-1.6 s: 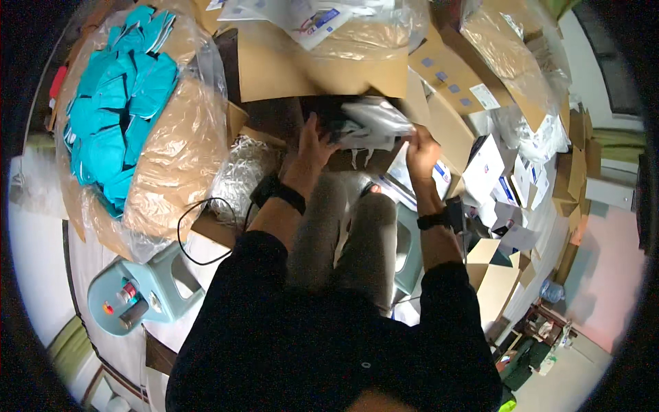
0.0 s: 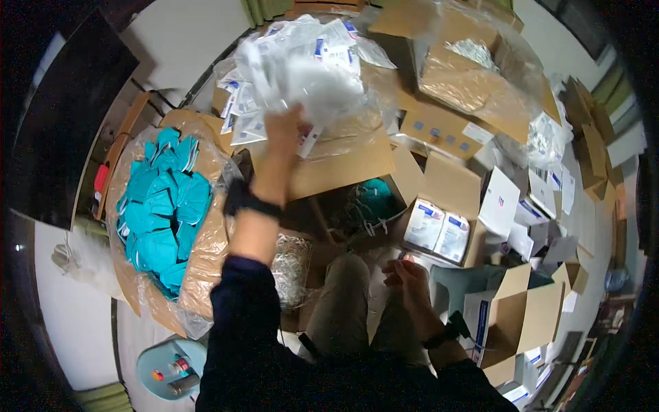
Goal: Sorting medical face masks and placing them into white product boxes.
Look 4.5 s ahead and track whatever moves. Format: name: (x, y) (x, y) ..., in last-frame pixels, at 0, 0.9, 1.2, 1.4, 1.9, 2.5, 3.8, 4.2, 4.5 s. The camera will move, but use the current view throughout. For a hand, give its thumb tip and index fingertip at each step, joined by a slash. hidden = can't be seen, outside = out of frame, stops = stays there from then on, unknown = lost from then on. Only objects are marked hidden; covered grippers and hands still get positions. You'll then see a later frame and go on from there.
bunch of white mask packets: (452, 237) (452, 237) (452, 225) (453, 225) (458, 226) (453, 223) (402, 391) (386, 388) (386, 387)
left hand: (303, 102)/(301, 103) (365, 270)/(364, 262) (365, 271)/(364, 263) (364, 269)/(363, 260) (365, 267)/(364, 261) (361, 267)/(360, 261) (384, 329)/(397, 308) (373, 326)/(385, 306) (378, 331)/(386, 316)
right hand: (402, 261)/(392, 265) (428, 236)/(443, 234) (428, 246)/(435, 232) (436, 234)/(446, 235) (432, 239)/(447, 235) (429, 242)/(445, 233) (406, 334)/(417, 320) (395, 334)/(406, 319) (396, 328)/(400, 317)

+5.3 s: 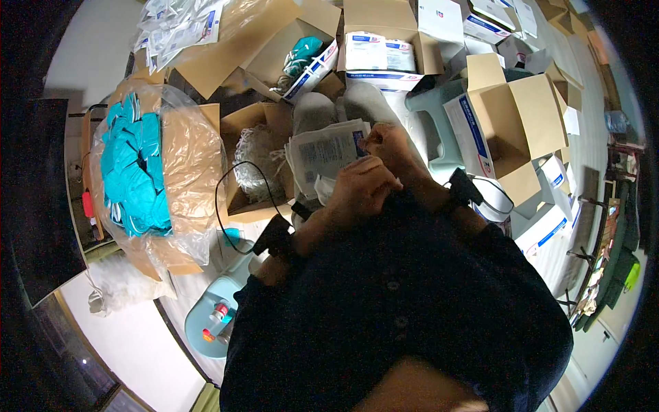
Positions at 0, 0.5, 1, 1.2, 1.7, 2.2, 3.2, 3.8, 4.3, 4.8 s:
bunch of white mask packets: (327, 157) (354, 169) (354, 172) (352, 174) (352, 179) (329, 147) (339, 155) (339, 155) (363, 171) (347, 161)
teal face mask: hidden (341, 166) (343, 167) (338, 173) (339, 180) (348, 178) (365, 173) (286, 50) (286, 68) (286, 68)
left hand: (393, 183)/(392, 182) (337, 122)/(321, 132) (346, 135)/(339, 129) (341, 141)/(338, 135) (353, 140)/(348, 137) (371, 137)/(369, 138) (366, 163)/(352, 152) (291, 72)/(274, 63) (354, 138)/(349, 132) (380, 174)/(376, 174)
right hand: (363, 139)/(371, 142) (369, 131)/(376, 129) (367, 134)/(368, 126) (362, 137)/(360, 129) (360, 139)/(355, 139) (361, 112)/(371, 117) (375, 110)/(377, 110) (378, 139)/(379, 126) (370, 135)/(369, 130) (363, 135)/(365, 135)

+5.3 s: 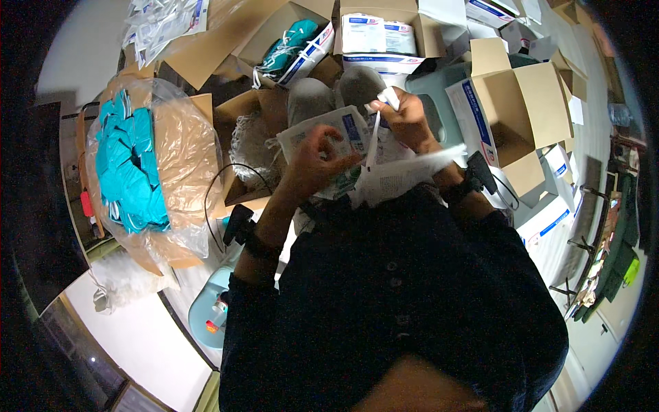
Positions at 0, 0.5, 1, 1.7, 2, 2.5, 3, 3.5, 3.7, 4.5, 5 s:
bunch of white mask packets: (345, 152) (344, 147) (341, 156) (353, 169) (356, 172) (368, 162) (347, 135) (341, 131) (345, 131) (347, 129) (362, 141)
bunch of teal face masks: hidden hidden (227, 135) (305, 162) (294, 160) (327, 194) (318, 152) (307, 170) (294, 168) (252, 149) (306, 121)
left hand: (354, 160)/(342, 154) (346, 184)/(346, 169) (219, 93)/(223, 83) (353, 125)/(340, 126) (361, 138)/(354, 140) (325, 153)/(321, 152) (290, 115)/(291, 112) (285, 118)/(287, 118) (291, 112)/(287, 112) (228, 117)/(232, 115) (290, 110)/(283, 108)
right hand: (374, 104)/(379, 108) (356, 113)/(356, 100) (365, 114)/(363, 114) (356, 118)/(358, 112) (351, 113)/(352, 111) (399, 82)/(398, 87) (385, 134)/(366, 86) (364, 150)/(359, 136) (365, 141)/(362, 127) (372, 143)/(366, 124) (377, 140)/(377, 126)

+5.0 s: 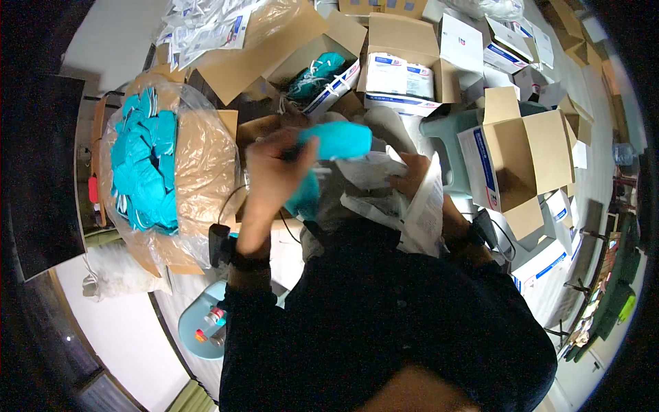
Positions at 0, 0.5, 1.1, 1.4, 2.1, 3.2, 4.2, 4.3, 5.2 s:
bunch of white mask packets: (376, 180) (389, 174) (377, 139) (356, 160) (330, 187) (311, 153) (232, 1) (227, 5) hidden
bunch of teal face masks: (324, 154) (311, 71) (318, 75) stops
bunch of white mask packets: hidden hidden hidden hidden hidden (386, 69) (393, 86) (390, 86) (399, 95)
left hand: (318, 145)/(311, 142) (311, 43)/(298, 47) (323, 124)/(346, 122) (323, 156)/(325, 140) (291, 192)/(278, 174) (302, 175)/(296, 168) (249, 12)/(253, 21) (246, 16)/(250, 25) (383, 72)/(383, 56)
right hand: (390, 180)/(391, 167) (393, 174)/(396, 162) (389, 153)/(381, 144) (370, 175)/(364, 166) (371, 153)/(369, 145) (341, 119)/(341, 114) (413, 80)/(418, 82) (407, 77)/(414, 80) (423, 91)/(414, 86)

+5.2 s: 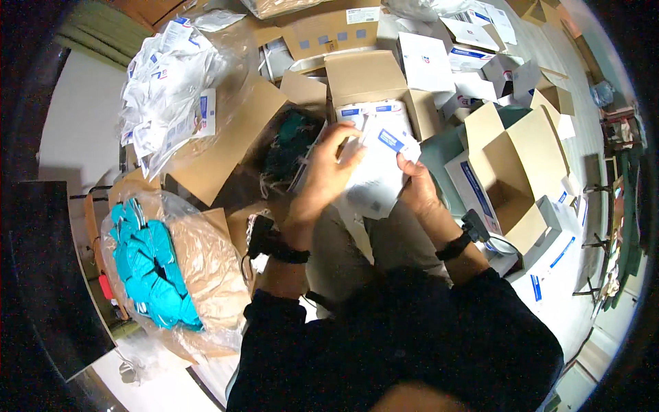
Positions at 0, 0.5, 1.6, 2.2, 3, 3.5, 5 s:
bunch of white mask packets: (379, 165) (369, 228) (368, 249) (361, 249) (368, 260) (367, 254) (367, 274)
left hand: (358, 149)/(354, 131) (367, 216)/(354, 202) (378, 280)/(379, 275) (353, 233)/(345, 232) (364, 241)/(358, 231) (378, 257)/(382, 254) (361, 241)/(355, 237)
right hand: (403, 152)/(392, 144) (390, 219)/(382, 207) (386, 206)/(393, 206) (393, 215)/(386, 207) (372, 238)/(374, 230) (374, 206)/(376, 209) (360, 235)/(364, 234)

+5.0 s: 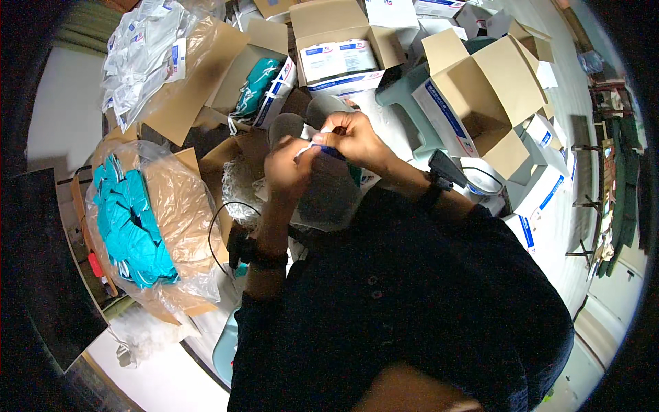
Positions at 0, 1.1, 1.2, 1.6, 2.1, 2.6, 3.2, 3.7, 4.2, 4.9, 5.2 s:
bunch of white mask packets: (327, 183) (332, 187) (332, 187) (345, 205) (318, 186) (313, 185) (308, 150) (328, 136) (322, 136) (255, 54) (265, 42)
left hand: (317, 147)/(311, 145) (318, 148)/(313, 148) (319, 151)/(314, 150) (325, 176)/(325, 173) (285, 158)/(286, 163) (299, 168)/(285, 156) (267, 128)/(281, 130) (324, 118)/(305, 107) (322, 112)/(304, 103) (276, 130)/(270, 130) (273, 133)/(268, 132)
right hand: (315, 140)/(321, 141) (314, 141)/(321, 142) (312, 137)/(319, 142) (313, 129)/(325, 121) (335, 105)/(333, 94) (331, 190)/(317, 163) (330, 159)/(328, 129) (341, 155)/(341, 114) (345, 138)/(353, 132) (278, 46)/(288, 42) (283, 42)/(294, 37)

